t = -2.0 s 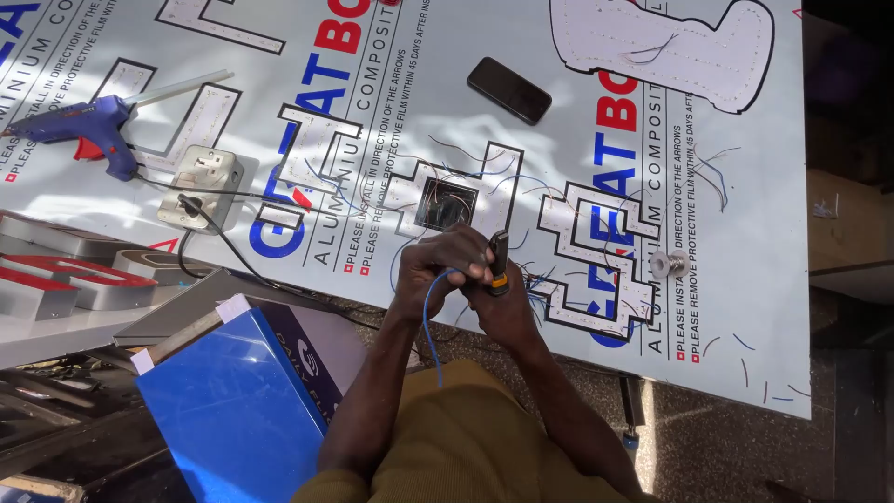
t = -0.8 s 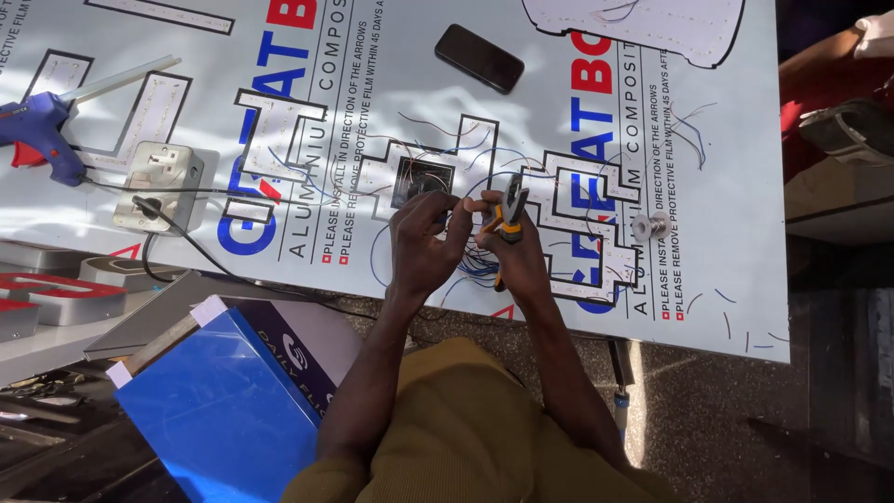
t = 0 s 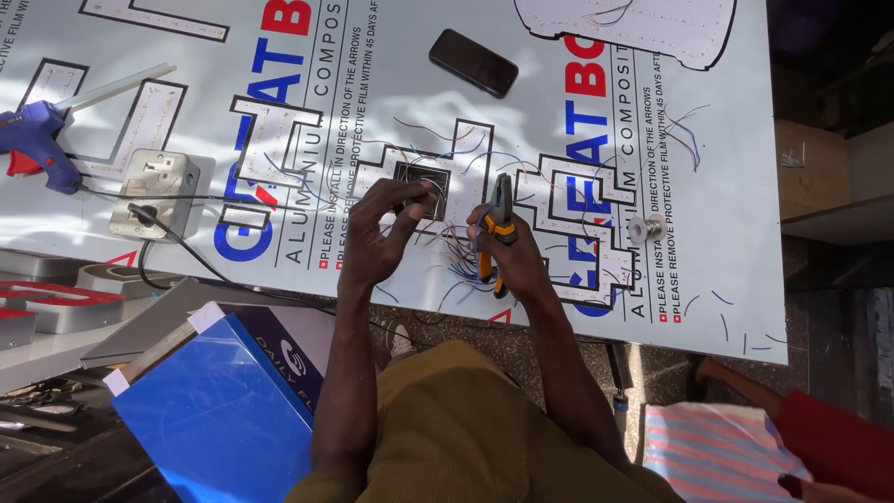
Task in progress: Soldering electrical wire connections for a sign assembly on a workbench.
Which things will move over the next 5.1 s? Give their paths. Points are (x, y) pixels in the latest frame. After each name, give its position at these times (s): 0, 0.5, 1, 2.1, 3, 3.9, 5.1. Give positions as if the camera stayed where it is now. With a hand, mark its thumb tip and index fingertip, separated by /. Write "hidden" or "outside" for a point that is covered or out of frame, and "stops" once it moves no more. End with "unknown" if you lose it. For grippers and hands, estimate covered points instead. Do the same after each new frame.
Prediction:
orange-handled pliers: (499, 228) (483, 238) (495, 234) (606, 257) (687, 211) (509, 253) (484, 234)
short blue wire: (430, 193) (412, 257) (425, 222) (474, 259) hidden hidden hidden
short blue wire: (369, 259) (369, 259) (369, 259) (369, 259) (372, 235) (467, 231) (426, 223)
left hand: (418, 203)/(431, 189) (467, 228)/(467, 216) (463, 228)/(479, 234) (482, 250)/(476, 234) (363, 240)/(364, 244) (490, 270)/(504, 268) (473, 227)/(478, 221)
right hand: (471, 228)/(470, 217) (450, 258)/(448, 251) (462, 236)/(468, 243) (579, 243)/(601, 234) (637, 205)/(699, 180) (486, 273)/(502, 226) (453, 244)/(452, 237)

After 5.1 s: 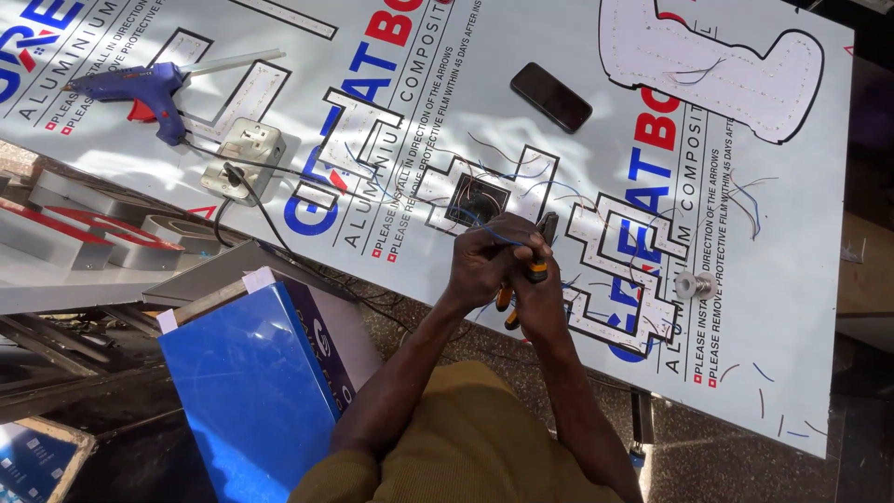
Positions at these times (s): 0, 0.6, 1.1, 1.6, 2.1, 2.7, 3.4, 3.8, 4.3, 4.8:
orange-handled pliers: (539, 258) (561, 257) (533, 267) (504, 266) (505, 264) (509, 260) (497, 260) (604, 286) (641, 314) (636, 326)
short blue wire: (496, 235) (499, 214) (509, 235) (482, 237) (483, 246) (485, 243) (494, 221) (506, 223) (525, 258) hidden
left hand: (537, 248)/(543, 243) (506, 224)/(520, 229) (499, 232)/(510, 230) (466, 234)/(483, 227) (467, 243)/(482, 243) (480, 240)/(492, 248) (481, 235)/(491, 242) (498, 235)/(500, 238) (509, 236)/(511, 236) (485, 199)/(490, 185)
right hand: (507, 262)/(508, 255) (547, 243)/(553, 238) (495, 274)/(500, 241) (470, 274)/(470, 246) (475, 269)/(473, 251) (483, 264)/(483, 255) (482, 246)/(477, 250) (588, 269)/(604, 268) (617, 295)/(634, 289) (617, 306)/(618, 301)

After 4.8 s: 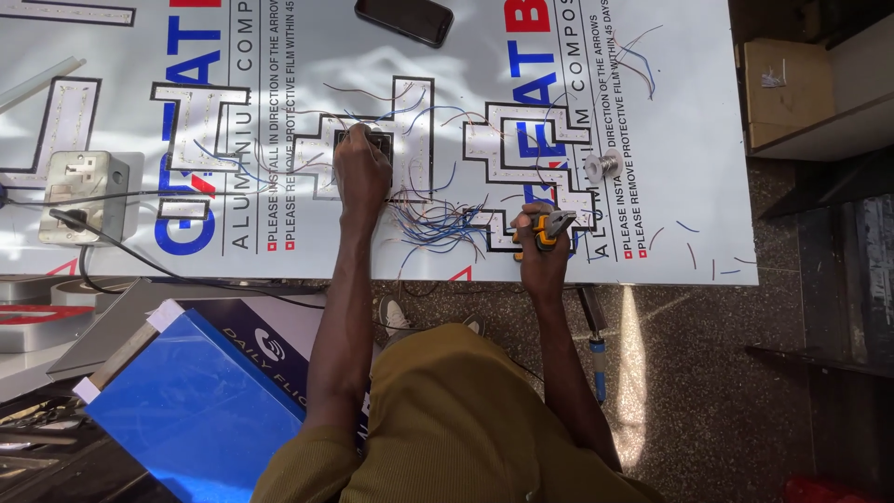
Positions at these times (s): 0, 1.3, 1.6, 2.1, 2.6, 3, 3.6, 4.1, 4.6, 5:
orange-handled pliers: (546, 231) (440, 211) (434, 215) (403, 216) (442, 166) (486, 173) (441, 184) (432, 192) (406, 204) (422, 194)
short brown wire: (374, 140) (394, 196) (388, 212) (299, 239) (397, 93) (387, 86) (407, 186) (396, 181) (332, 162) (370, 136)
left hand: (370, 150)/(368, 134) (419, 227)/(427, 225) (403, 221)/(393, 218) (352, 210)/(366, 205) (401, 134)/(415, 140) (383, 123)/(397, 124) (404, 190)/(407, 209) (388, 177)/(402, 169) (344, 187)/(367, 193) (363, 164)/(385, 165)
right hand: (522, 217)/(524, 211) (404, 233)/(421, 179) (399, 229)/(415, 194) (374, 231)/(376, 229) (414, 166)/(421, 167) (459, 180)/(462, 155) (411, 199)/(406, 172) (408, 211)/(405, 203) (388, 227)/(386, 224) (393, 200)/(402, 193)

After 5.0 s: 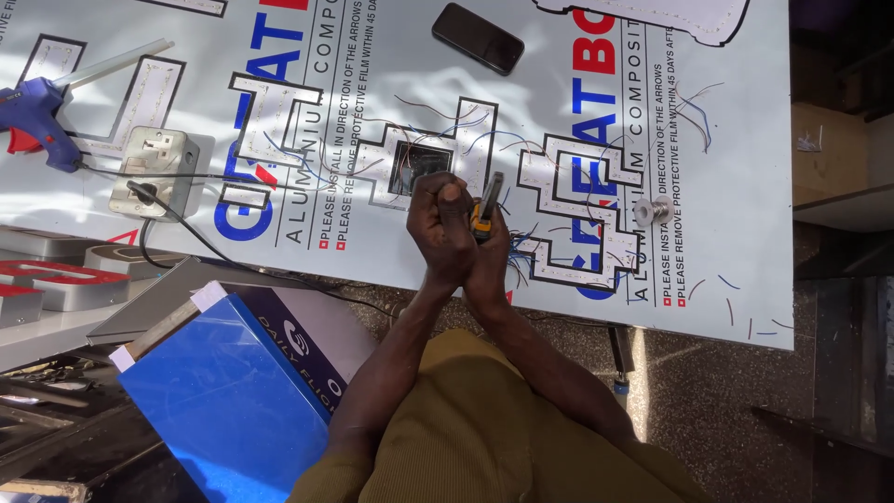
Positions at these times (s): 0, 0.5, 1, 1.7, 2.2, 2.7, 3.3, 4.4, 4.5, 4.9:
orange-handled pliers: (483, 215) (596, 237) (558, 240) (553, 238) (538, 236) (548, 244) (510, 223) (484, 240) (476, 239) (495, 202)
short brown wire: (455, 156) (483, 232) hidden hidden hidden hidden hidden hidden hidden hidden
short brown wire: (410, 152) (410, 152) (415, 126) (406, 151) (459, 212) hidden hidden hidden hidden hidden
short brown wire: (369, 169) (369, 169) (369, 169) (369, 169) (369, 169) (363, 171) (493, 228) (453, 225) (464, 209) (444, 153)
left hand: (444, 182)/(464, 186) (488, 237)/(489, 230) (430, 137)/(431, 126) (405, 155)/(401, 158) (469, 214)/(464, 212) (385, 173)/(385, 168) (494, 231)/(501, 233) (453, 223)/(468, 210) (449, 216)/(462, 205) (477, 203)/(492, 201)
right hand: (455, 217)/(464, 211) (580, 216)/(591, 220) (543, 226)/(548, 220) (536, 226)/(537, 219) (520, 228)/(527, 219) (531, 230)/(529, 222) (480, 215)/(491, 197) (460, 233)/(468, 227) (445, 235)/(448, 234) (464, 214)/(468, 214)

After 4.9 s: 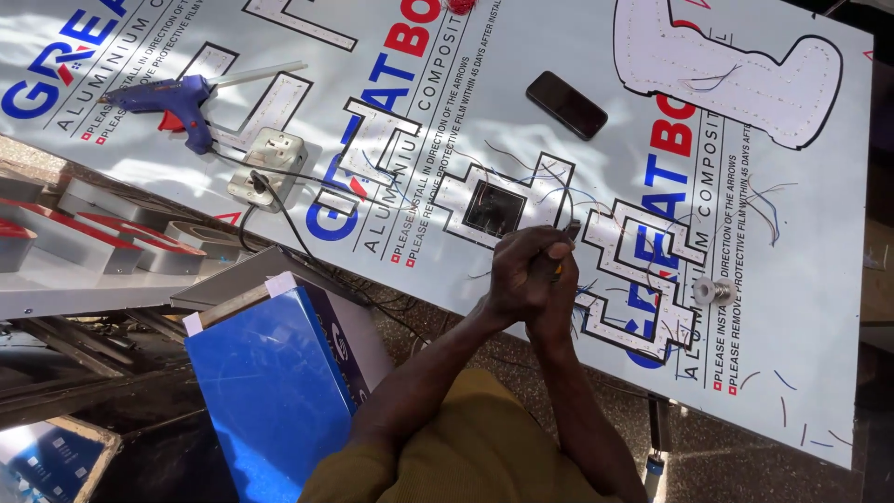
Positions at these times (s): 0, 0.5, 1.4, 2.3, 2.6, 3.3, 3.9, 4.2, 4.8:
orange-handled pliers: (563, 249) (635, 283) (561, 279) (567, 251) (634, 292) (622, 306) (608, 286) (564, 258) (563, 266)
short brown wire: (562, 193) (567, 183) (542, 267) (575, 198) (566, 225) hidden hidden hidden hidden
short blue wire: (551, 175) (551, 175) (551, 175) (551, 175) (551, 175) (553, 171) (552, 186) (533, 229) (513, 206)
left hand: (561, 243)/(574, 244) (540, 219)/(560, 205) (535, 262)/(539, 269) (556, 213)/(565, 219) (552, 223)/(557, 224) (547, 173)/(552, 170) (536, 190)/(553, 184) (554, 238)/(562, 232) (562, 271)/(564, 267)
right hand: (531, 254)/(534, 255) (628, 267)/(618, 255) (537, 288)/(531, 276) (540, 238)/(545, 240) (619, 271)/(633, 275) (609, 288)/(612, 294) (583, 277)/(589, 249) (529, 251)/(536, 220) (537, 256)/(546, 236)

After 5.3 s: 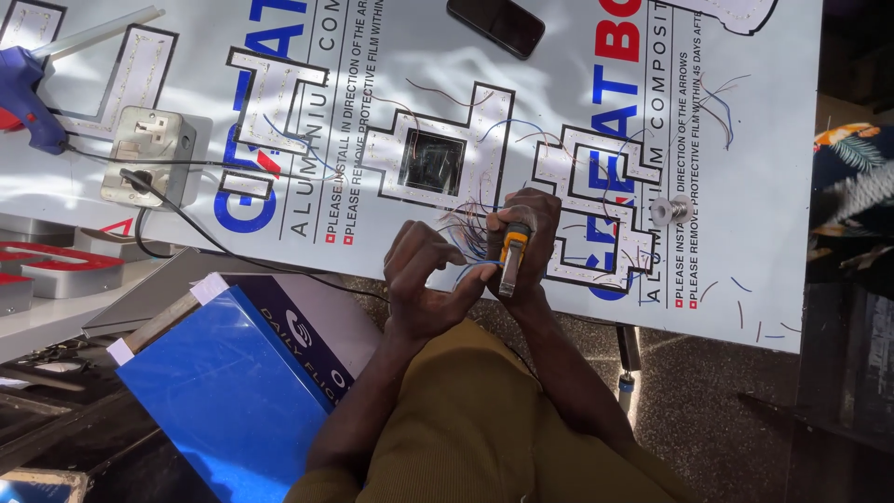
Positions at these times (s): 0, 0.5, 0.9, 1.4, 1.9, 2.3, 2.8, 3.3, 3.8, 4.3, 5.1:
orange-handled pliers: (514, 247) (511, 252) (529, 224) (523, 226) (516, 219) (518, 219) (512, 222) (537, 215) (626, 243) (599, 252) (554, 223)
short blue wire: (472, 265) (378, 302) (420, 102) (513, 193) (480, 209) (496, 211) (507, 164) (518, 162) (513, 243) hidden hidden
short thin wire: hidden hidden hidden (420, 155) (420, 155) (420, 155) (420, 155) (420, 155) (420, 155) (412, 144) (499, 204)
left hand: (490, 269)/(465, 267) (452, 311)/(495, 296) (425, 155)/(456, 171) (504, 214)/(506, 238) (489, 227)/(484, 248) (501, 207)/(506, 226) (488, 206)/(504, 212) (496, 186)/(507, 188) (508, 228)/(509, 228) (423, 143)/(413, 142) (527, 226)/(516, 219)
right hand: (477, 272)/(504, 218) (482, 272)/(484, 233) (526, 201)/(528, 204) (488, 235)/(495, 195) (494, 225)/(494, 198) (503, 219)/(505, 210) (489, 229)/(487, 216) (505, 215)/(513, 214) (615, 218)/(624, 223) (584, 230)/(589, 227) (514, 216)/(532, 187)

